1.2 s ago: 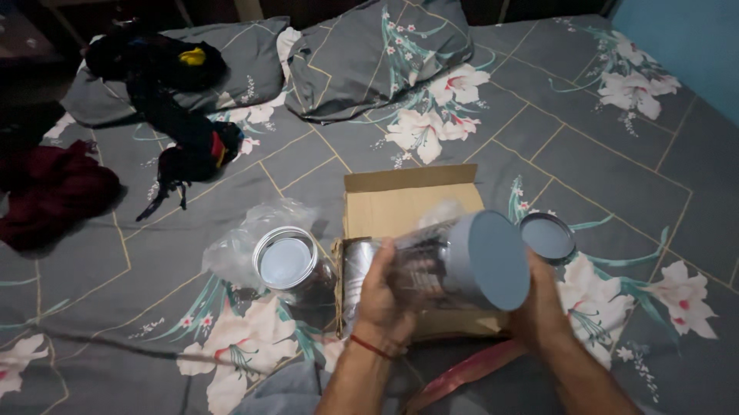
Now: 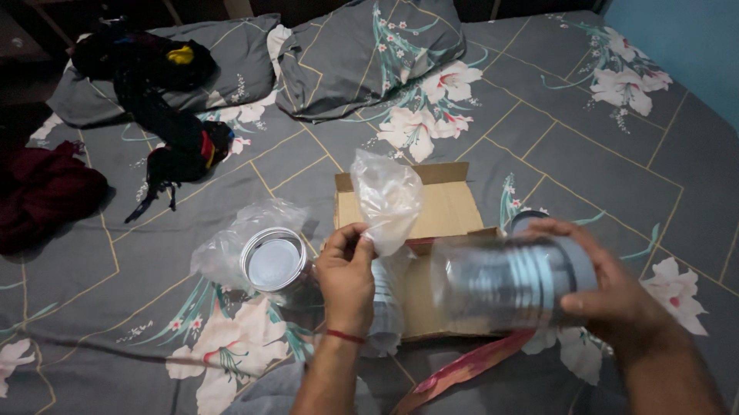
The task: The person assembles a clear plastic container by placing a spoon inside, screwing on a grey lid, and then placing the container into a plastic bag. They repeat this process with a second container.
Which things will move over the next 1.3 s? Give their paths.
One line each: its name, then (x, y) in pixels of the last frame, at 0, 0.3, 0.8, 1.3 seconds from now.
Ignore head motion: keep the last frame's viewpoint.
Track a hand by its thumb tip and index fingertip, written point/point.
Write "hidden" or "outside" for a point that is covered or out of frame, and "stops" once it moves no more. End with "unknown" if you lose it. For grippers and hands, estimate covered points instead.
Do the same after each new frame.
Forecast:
clear plastic container with grey lid: (514, 281) (478, 311) (494, 268) (494, 277)
clear plastic bag: (387, 202) (401, 231) (413, 213) (414, 214)
left hand: (367, 236)/(367, 228) (389, 235)/(387, 235) (392, 232)/(394, 233) (379, 230)/(380, 228)
right hand: (568, 299)/(528, 226) (537, 320)/(487, 253) (541, 275)/(518, 232) (535, 275)/(517, 236)

